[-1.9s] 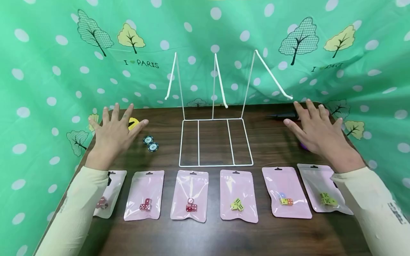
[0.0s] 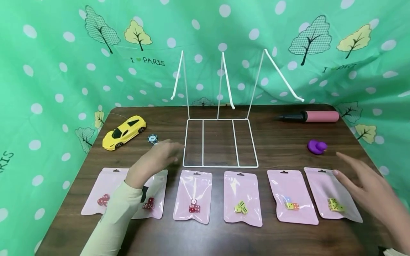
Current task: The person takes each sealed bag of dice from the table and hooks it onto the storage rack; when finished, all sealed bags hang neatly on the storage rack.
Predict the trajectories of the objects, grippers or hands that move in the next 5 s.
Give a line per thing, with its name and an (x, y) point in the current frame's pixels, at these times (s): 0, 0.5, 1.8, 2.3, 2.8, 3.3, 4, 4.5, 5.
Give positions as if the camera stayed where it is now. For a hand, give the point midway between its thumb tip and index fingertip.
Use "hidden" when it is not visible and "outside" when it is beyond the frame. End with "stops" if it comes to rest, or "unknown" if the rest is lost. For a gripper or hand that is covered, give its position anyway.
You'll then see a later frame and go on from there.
pink bag of yellow dice: (329, 194) (329, 194) (329, 196) (337, 193) (348, 169) (350, 155) (334, 147) (317, 138) (298, 131)
left hand: (186, 154) (191, 161) (189, 165) stops
right hand: (344, 160) (351, 180) (349, 192) (359, 183) (379, 160) (387, 146) (371, 137) (354, 128) (331, 120)

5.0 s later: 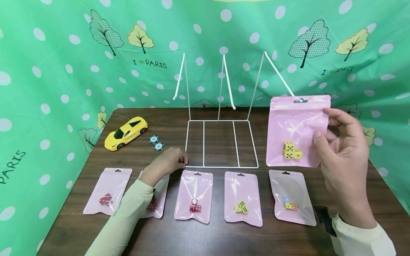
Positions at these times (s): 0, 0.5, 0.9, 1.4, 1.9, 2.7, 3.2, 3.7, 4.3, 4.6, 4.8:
pink bag of yellow dice: (297, 132) (287, 123) (278, 106) (269, 90) (265, 82) (262, 77) stops
right hand: (329, 122) (316, 110) (304, 95) (294, 80) (289, 72) (302, 74) (336, 78) (367, 107) (365, 152) (349, 171) (343, 180)

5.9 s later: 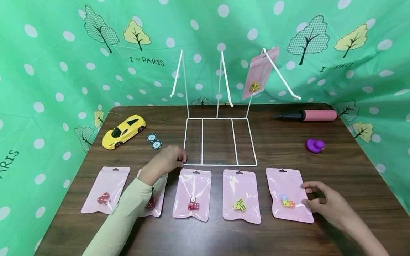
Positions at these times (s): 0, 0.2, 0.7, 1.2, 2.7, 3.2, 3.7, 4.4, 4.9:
pink bag of multicolored dice: (288, 195) (285, 195) (287, 194) (297, 172) (319, 143) (300, 132) (289, 127) (277, 104) (268, 90)
right hand: (310, 194) (306, 194) (309, 191) (321, 171) (352, 144) (330, 134) (318, 127) (300, 99) (292, 87)

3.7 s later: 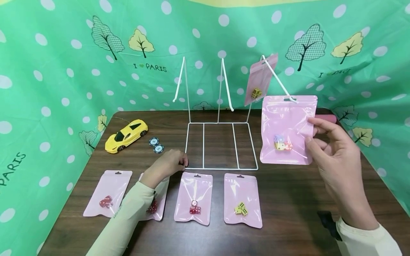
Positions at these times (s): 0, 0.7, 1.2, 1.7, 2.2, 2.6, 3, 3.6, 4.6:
pink bag of multicolored dice: (288, 130) (276, 108) (267, 94) (266, 91) stops
right hand: (316, 130) (299, 104) (290, 91) (288, 86) (287, 86) (292, 90) (307, 94) (326, 131) (289, 189)

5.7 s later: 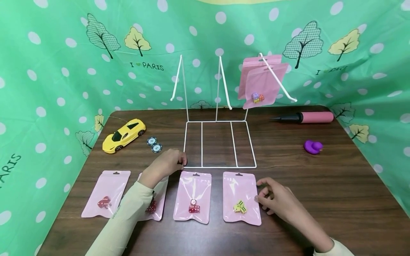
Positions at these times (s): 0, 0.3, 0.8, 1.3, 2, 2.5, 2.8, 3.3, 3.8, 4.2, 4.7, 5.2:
pink bag of yellow dice: (241, 198) (239, 198) (240, 203) (243, 194) (246, 165) (238, 161) (235, 149) (231, 138) (228, 107) (226, 96) (223, 88) (222, 91)
right hand: (262, 193) (259, 192) (259, 196) (261, 186) (272, 162) (269, 159) (265, 146) (259, 133) (254, 102) (249, 90) (245, 82) (248, 87)

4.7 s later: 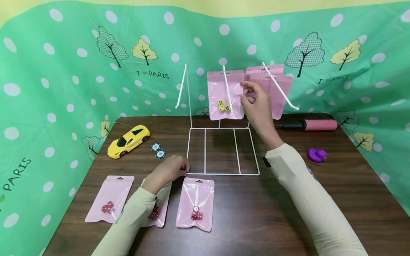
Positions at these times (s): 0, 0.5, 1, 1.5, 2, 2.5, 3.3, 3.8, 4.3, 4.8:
left hand: (192, 173) (191, 173) (192, 174) (187, 171) (156, 170) (114, 184) (105, 195) (109, 200) (108, 205) (101, 197)
right hand: (248, 89) (251, 94) (261, 116) (269, 157) (266, 172) stops

